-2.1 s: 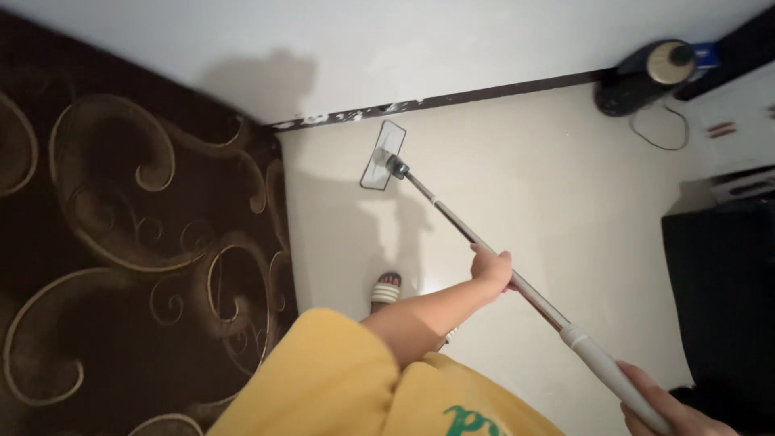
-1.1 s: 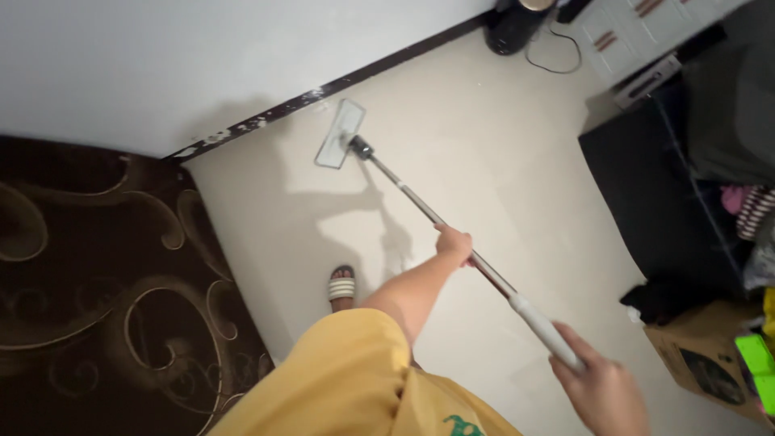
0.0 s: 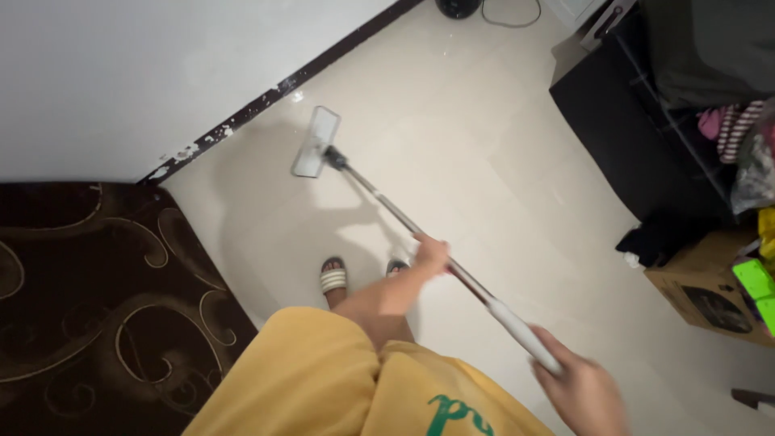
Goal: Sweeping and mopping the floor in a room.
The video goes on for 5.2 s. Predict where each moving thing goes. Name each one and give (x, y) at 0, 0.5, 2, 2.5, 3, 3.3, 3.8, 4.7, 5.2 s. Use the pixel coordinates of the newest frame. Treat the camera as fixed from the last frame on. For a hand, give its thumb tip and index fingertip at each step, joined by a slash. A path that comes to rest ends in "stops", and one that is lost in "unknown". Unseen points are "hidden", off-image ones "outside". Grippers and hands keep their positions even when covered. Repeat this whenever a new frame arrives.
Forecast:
flat mop with metal pole and white grip: (414, 230) (496, 258) (367, 124) (425, 187) (429, 134) (389, 84) (412, 183) (383, 194) (442, 321)
left hand: (443, 245)/(410, 237) (541, 280)/(494, 269) (400, 148)/(365, 141) (455, 211)/(422, 195) (464, 172)/(426, 159) (420, 128)/(401, 126) (431, 211)/(404, 192) (407, 225)/(401, 231) (451, 366)/(429, 323)
right hand: (537, 369)/(540, 329) outside (470, 263)/(484, 229) unknown

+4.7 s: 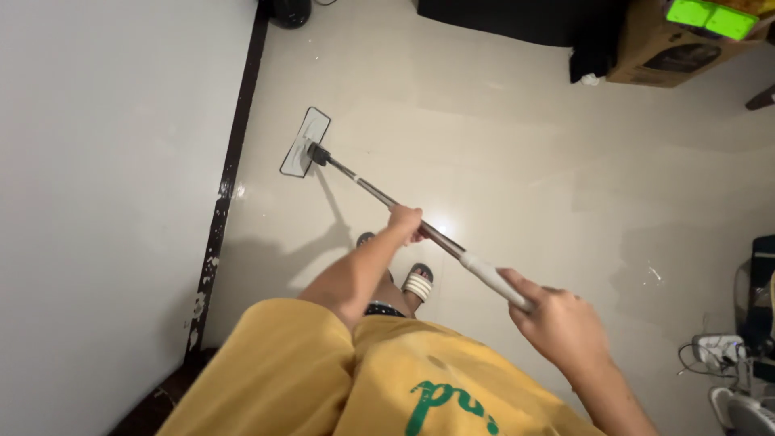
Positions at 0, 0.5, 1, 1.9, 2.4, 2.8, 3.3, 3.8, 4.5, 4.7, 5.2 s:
flat mop with metal pole and white grip: (391, 203) (518, 254) (495, 218) (314, 60) (390, 162) (384, 227) (344, 304) (337, 231) (331, 169) (359, 126) (330, 175)
left hand: (423, 209)/(423, 218) (556, 279)/(508, 264) (526, 232)/(517, 241) (354, 102)/(356, 115) (406, 189)/(382, 171) (383, 268)/(373, 235) (294, 345)/(307, 296) (312, 265)/(332, 232) (316, 161)/(317, 171) (336, 137)/(338, 149) (314, 143)/(313, 155)
right hand: (519, 310)/(510, 272) outside/(671, 401) (673, 408)/(676, 360) (382, 126)/(382, 96) (484, 339)/(503, 318) unknown

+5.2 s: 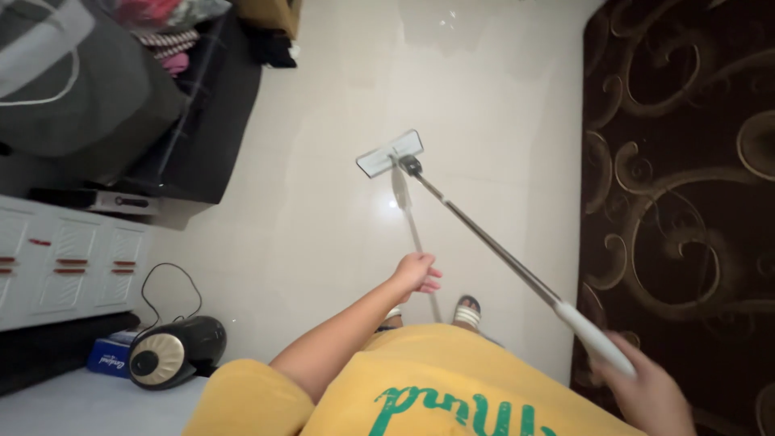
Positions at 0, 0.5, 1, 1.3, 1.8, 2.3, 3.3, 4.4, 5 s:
flat mop with metal pole and white grip: (477, 230) (443, 175) (526, 250) (542, 213) (546, 141) (597, 236) (676, 195) (683, 96) (725, 87)
left hand: (431, 256)/(435, 261) (493, 237)/(479, 236) (607, 359)/(585, 370) (598, 296)/(589, 313) (546, 224)/(542, 236) (595, 221)/(588, 233) (631, 219)/(620, 231) (708, 158)/(713, 151) (767, 151)/(763, 147)
right hand: (591, 364)/(604, 337) (488, 273)/(502, 252) (621, 345)/(634, 330) (641, 336)/(650, 314) (616, 234)/(622, 220) (711, 383)/(719, 366) (767, 304)/(774, 295) outside outside

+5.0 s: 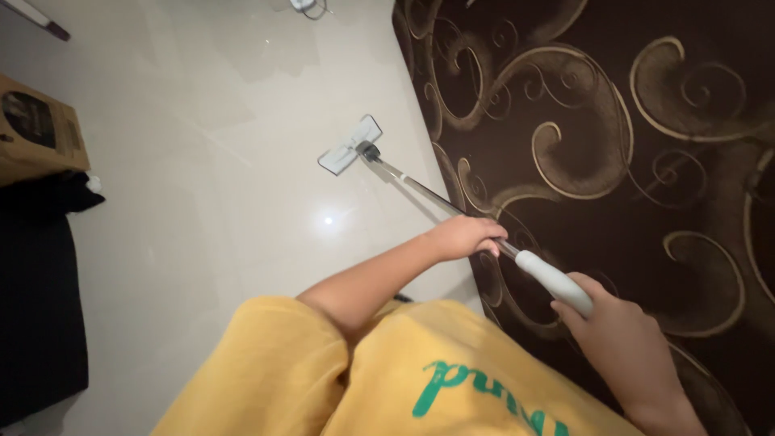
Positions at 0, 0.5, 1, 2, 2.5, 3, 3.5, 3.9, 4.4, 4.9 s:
flat mop with metal pole and white grip: (436, 199) (524, 223) (474, 171) (376, 93) (449, 90) (437, 5) outside outside outside outside
left hand: (501, 255)/(506, 237) (616, 289)/(615, 272) (520, 222)/(517, 203) (423, 135)/(419, 122) (527, 92)/(539, 82) (514, 23)/(515, 5) outside outside outside outside
right hand: (558, 308)/(572, 286) (709, 357)/(715, 321) (581, 260)/(584, 238) (474, 144)/(469, 124) (643, 127)/(632, 105) (604, 41)/(599, 14) outside outside outside outside

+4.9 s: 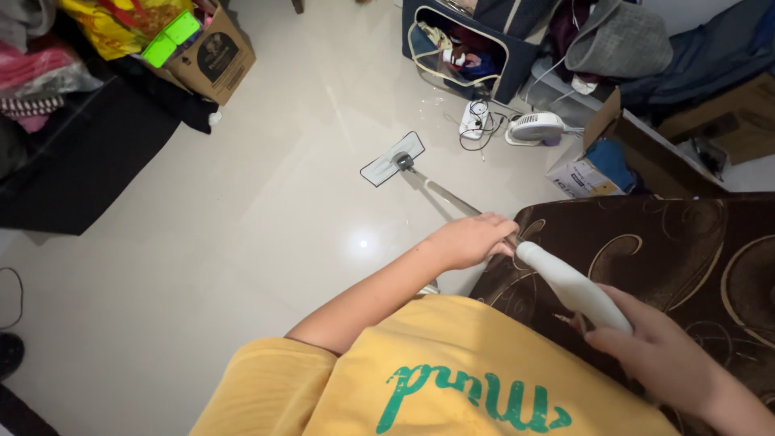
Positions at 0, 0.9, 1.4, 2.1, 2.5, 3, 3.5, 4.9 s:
flat mop with metal pole and white grip: (460, 203) (435, 167) (440, 190) (442, 188) (450, 208) (469, 228) (468, 201) (390, 57)
left hand: (514, 255)/(512, 237) (485, 232)/(480, 198) (479, 236)/(490, 218) (483, 224)/(485, 213) (495, 247)/(496, 242) (534, 289)/(532, 281) (521, 262)/(521, 252) (430, 128)/(429, 95)
right hand: (591, 338)/(579, 304) (518, 250)/(522, 219) (529, 292)/(523, 249) (527, 276)/(527, 242) (546, 311)/(545, 267) (590, 359)/(601, 311) (568, 315)/(581, 282) (435, 125)/(445, 104)

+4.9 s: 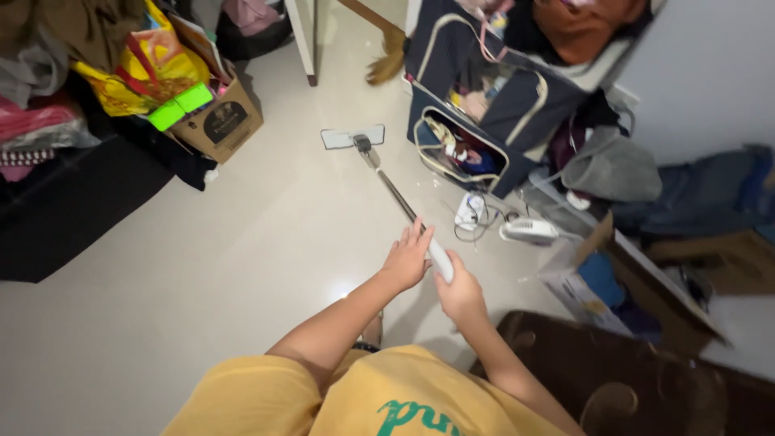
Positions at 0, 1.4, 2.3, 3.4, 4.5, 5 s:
flat mop with metal pole and white grip: (397, 195) (409, 188) (394, 196) (384, 283) outside outside
left hand: (430, 266)/(432, 233) (453, 262)/(462, 240) (448, 267)/(443, 246) (433, 325)/(430, 316) outside outside
right hand: (437, 275)/(448, 252) (472, 298)/(488, 264) (460, 295)/(463, 253) (457, 381)/(450, 344) outside outside

